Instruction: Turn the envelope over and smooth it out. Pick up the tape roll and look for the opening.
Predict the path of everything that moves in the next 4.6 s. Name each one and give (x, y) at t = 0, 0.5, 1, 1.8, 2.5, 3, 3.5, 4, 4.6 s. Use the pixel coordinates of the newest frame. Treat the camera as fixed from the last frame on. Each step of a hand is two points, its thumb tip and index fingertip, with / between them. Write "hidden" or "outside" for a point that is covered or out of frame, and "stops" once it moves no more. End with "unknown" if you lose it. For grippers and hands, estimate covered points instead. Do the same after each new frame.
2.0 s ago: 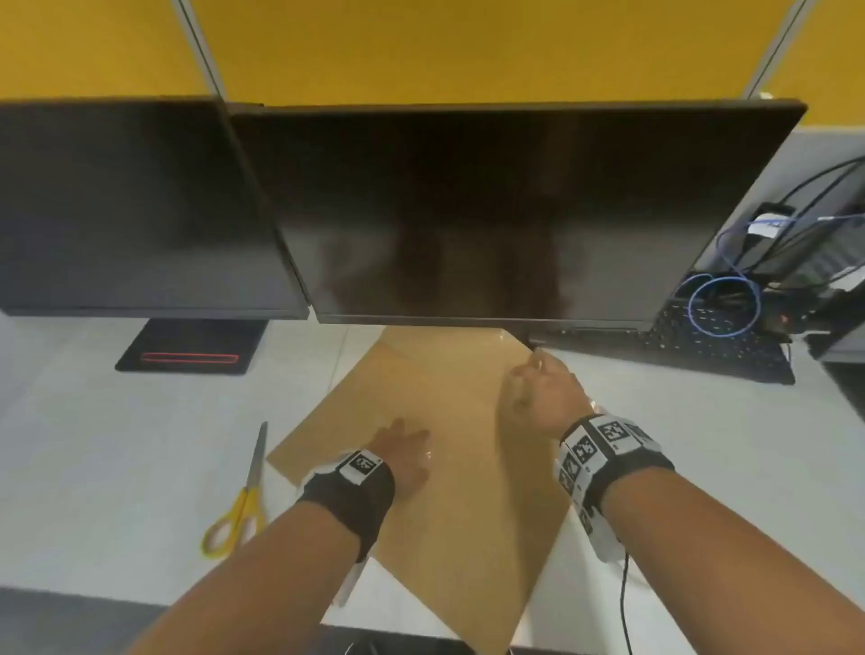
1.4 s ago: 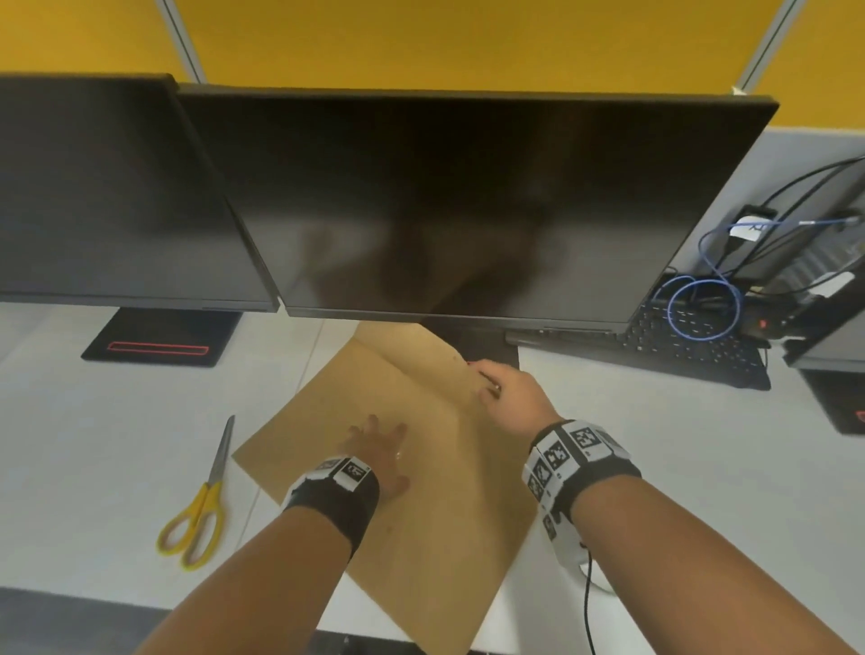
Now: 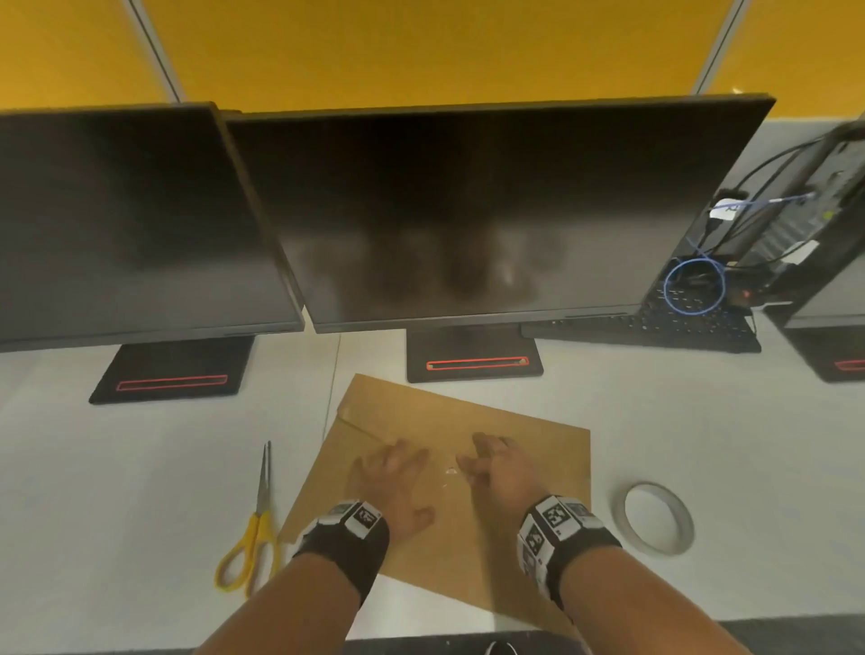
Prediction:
clear tape roll: (654, 517) (654, 517) (654, 517) (648, 521) (569, 442) (478, 399) (427, 402) (435, 411) (454, 389)
left hand: (434, 509)/(424, 446) (415, 481)/(369, 430) (478, 478)/(472, 434) (510, 447)/(497, 411) (543, 427)/(535, 391) (484, 411)/(466, 372) (394, 378)/(422, 390) (400, 353)/(438, 400) (424, 341)/(440, 377)
right hand: (466, 461)/(461, 454) (469, 467)/(456, 462) (492, 470)/(470, 456) (643, 500)/(612, 489) (571, 415)/(571, 417) (504, 383)/(493, 383) (453, 417)/(452, 403) (439, 412)/(446, 421) (469, 387)/(451, 390)

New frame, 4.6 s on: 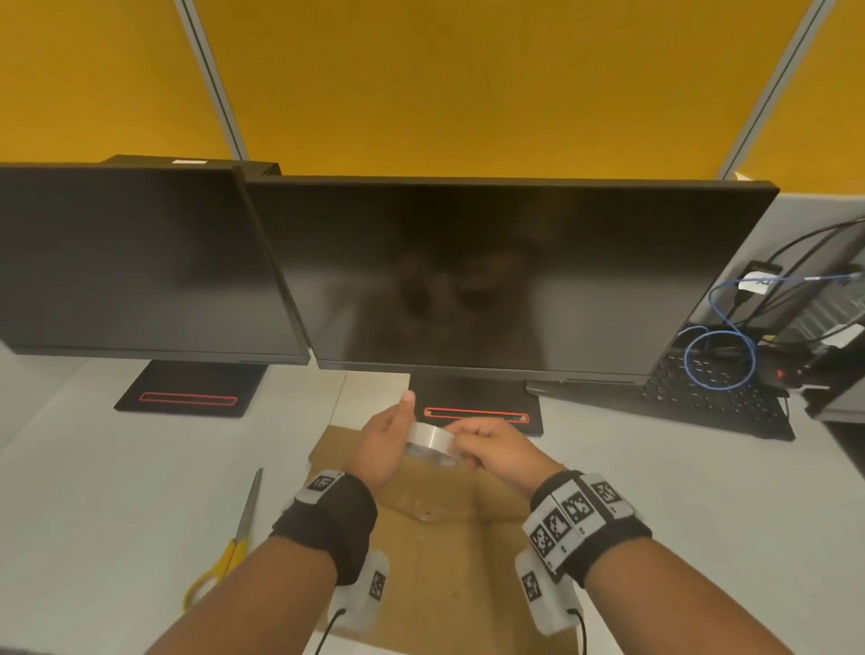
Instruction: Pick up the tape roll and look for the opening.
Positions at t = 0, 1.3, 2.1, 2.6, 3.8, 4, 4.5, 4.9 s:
clear tape roll: (431, 444) (388, 428) (406, 415) (422, 424) (445, 427) stops
left hand: (409, 392)/(421, 430) (384, 363)/(373, 407) (403, 354)/(396, 396) (419, 361)/(407, 402) (437, 423)/(442, 385) (422, 404)/(430, 385) (415, 405)/(424, 385) (414, 407)/(425, 388)
right hand: (447, 444)/(429, 445) (392, 421)/(397, 434) (429, 422)/(423, 427) (434, 429)/(431, 446) (459, 410)/(438, 421) (454, 415)/(434, 419) (441, 411)/(431, 420) (448, 430)/(429, 422)

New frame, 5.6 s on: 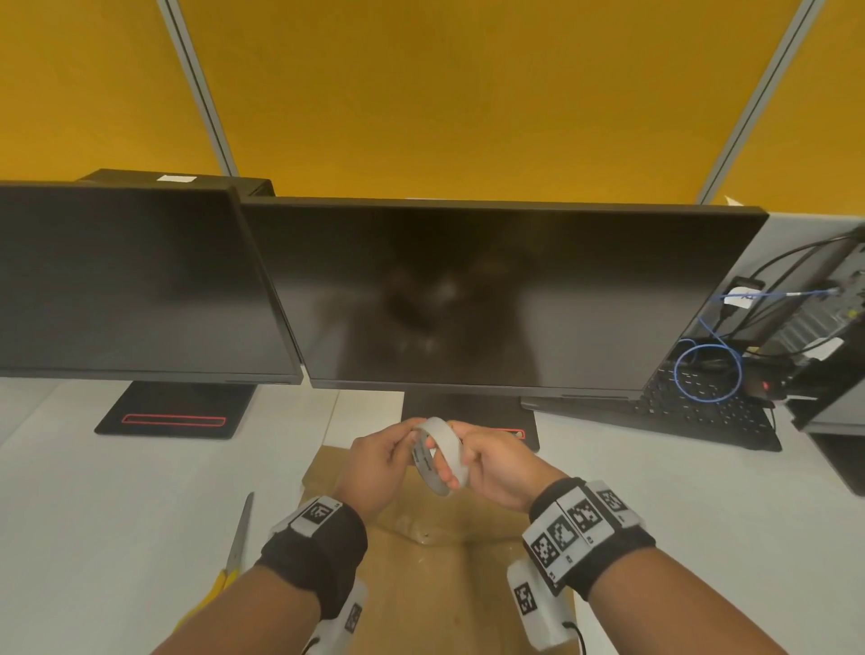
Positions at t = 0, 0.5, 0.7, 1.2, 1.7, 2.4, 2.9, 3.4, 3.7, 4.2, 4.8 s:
clear tape roll: (439, 455) (443, 453) (444, 450) (442, 445) (443, 456) (440, 462) (443, 461) (442, 466) (444, 469) (451, 462) (427, 476)
left hand: (414, 431)/(433, 422) (419, 429)/(438, 420) (417, 424)/(435, 413) (419, 423)/(435, 414) (419, 432)/(435, 420) (417, 437)/(434, 425) (421, 438)/(437, 425) (419, 441)/(440, 429) (418, 447)/(435, 436) (427, 492)/(428, 435) (420, 471)/(433, 495)
right hand: (455, 458)/(423, 447) (459, 445)/(432, 444) (458, 446)/(432, 442) (453, 446)/(420, 428) (452, 457)/(433, 450) (449, 454)/(429, 453) (454, 476)/(430, 455) (453, 469)/(425, 453) (452, 461)/(430, 458) (452, 447)/(433, 437) (438, 464)/(434, 444)

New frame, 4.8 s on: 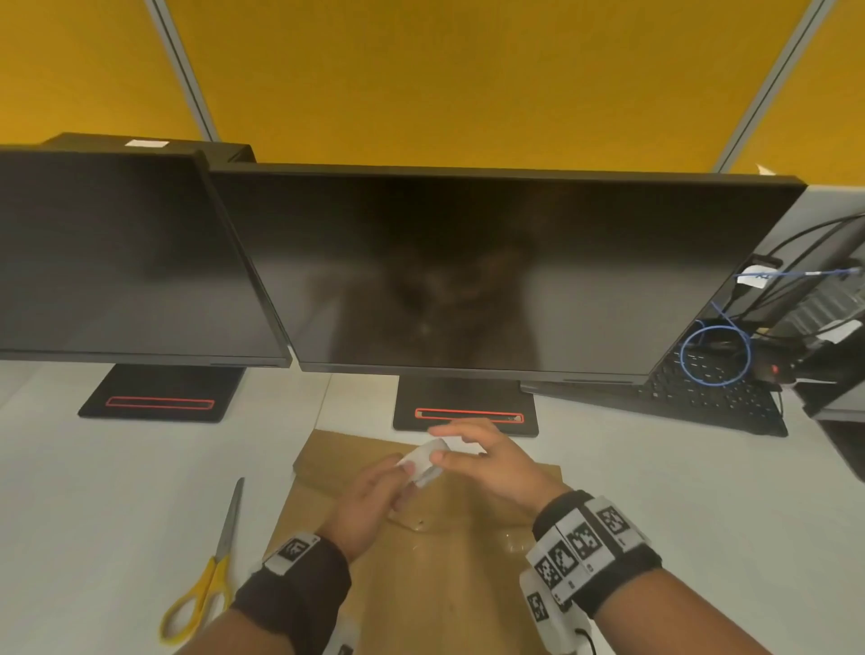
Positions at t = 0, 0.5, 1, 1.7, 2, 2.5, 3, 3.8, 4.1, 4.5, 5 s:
clear tape roll: (420, 466) (436, 474) (427, 496) (423, 499) (427, 502) (428, 503) (447, 511) (451, 516) (454, 509) (449, 462) (438, 456)
left hand: (413, 461)/(427, 486) (416, 442)/(416, 435) (426, 488)/(418, 502) (423, 490)/(424, 508) (431, 492)/(430, 512) (418, 495)/(426, 511) (449, 503)/(448, 523) (446, 505)/(452, 527) (440, 516)/(455, 522) (447, 493)/(454, 466) (451, 476)/(437, 455)
right hand: (433, 454)/(428, 432) (435, 455)/(431, 472) (429, 471)/(438, 495) (430, 473)/(436, 494) (433, 474)/(443, 495) (433, 476)/(442, 499) (466, 480)/(457, 493) (470, 485)/(472, 509) (471, 478)/(470, 498) (466, 442)/(458, 434) (448, 451)/(440, 451)

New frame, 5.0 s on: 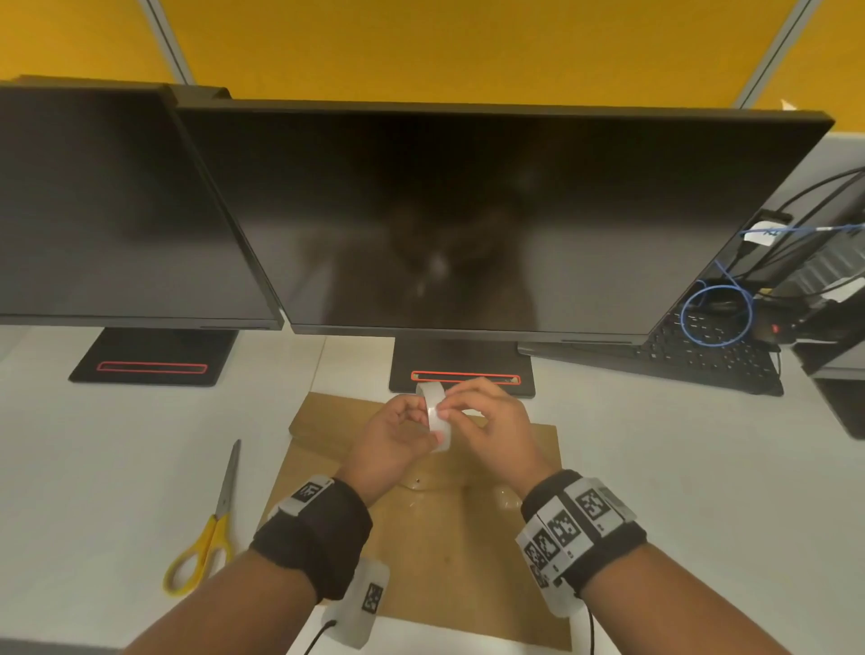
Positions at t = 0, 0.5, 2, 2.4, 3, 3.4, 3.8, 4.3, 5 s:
clear tape roll: (434, 416) (429, 418) (424, 426) (423, 430) (423, 428) (418, 432) stops
left hand: (447, 435)/(433, 415) (438, 431)/(426, 416) (423, 382)/(417, 413) (428, 387)/(420, 413) (420, 385)/(421, 406) (421, 388)/(422, 411) (425, 384)/(427, 408) (423, 393)/(414, 413) (413, 394)/(409, 413)
right hand: (444, 411)/(436, 411) (444, 408)/(437, 417) (440, 414)/(432, 418) (447, 437)/(436, 429) (434, 413)/(420, 415) (439, 436)/(421, 422) (438, 444)/(422, 425) (427, 421)/(407, 422) (427, 424)/(402, 420)

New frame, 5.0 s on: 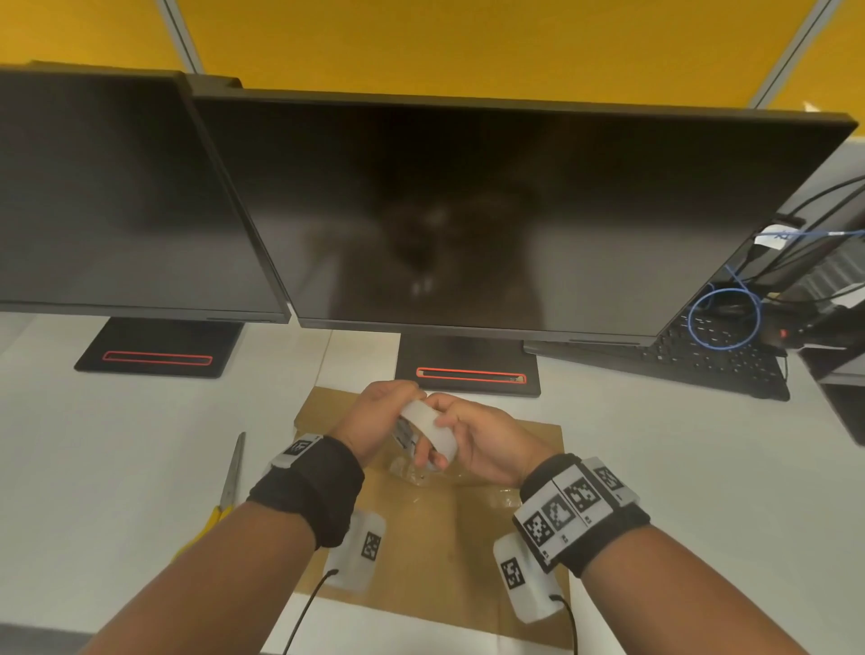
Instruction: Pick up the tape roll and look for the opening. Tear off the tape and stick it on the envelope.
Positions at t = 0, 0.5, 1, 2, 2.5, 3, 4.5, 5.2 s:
clear tape roll: (424, 434) (415, 429) (416, 440) (426, 415) (400, 398) (421, 414) (468, 407) (421, 414)
left hand: (420, 391)/(416, 409) (404, 381)/(408, 407) (412, 394)/(413, 419) (416, 399)/(429, 393) (390, 386)/(402, 394) (416, 394)/(427, 405) (453, 381)/(475, 385) (407, 383)/(419, 396)
right hand: (435, 421)/(409, 416) (434, 413)/(425, 400) (434, 406)/(431, 412) (476, 361)/(466, 372) (494, 360)/(482, 377) (543, 380)/(537, 367) (483, 390)/(480, 416) (430, 417)/(402, 418)

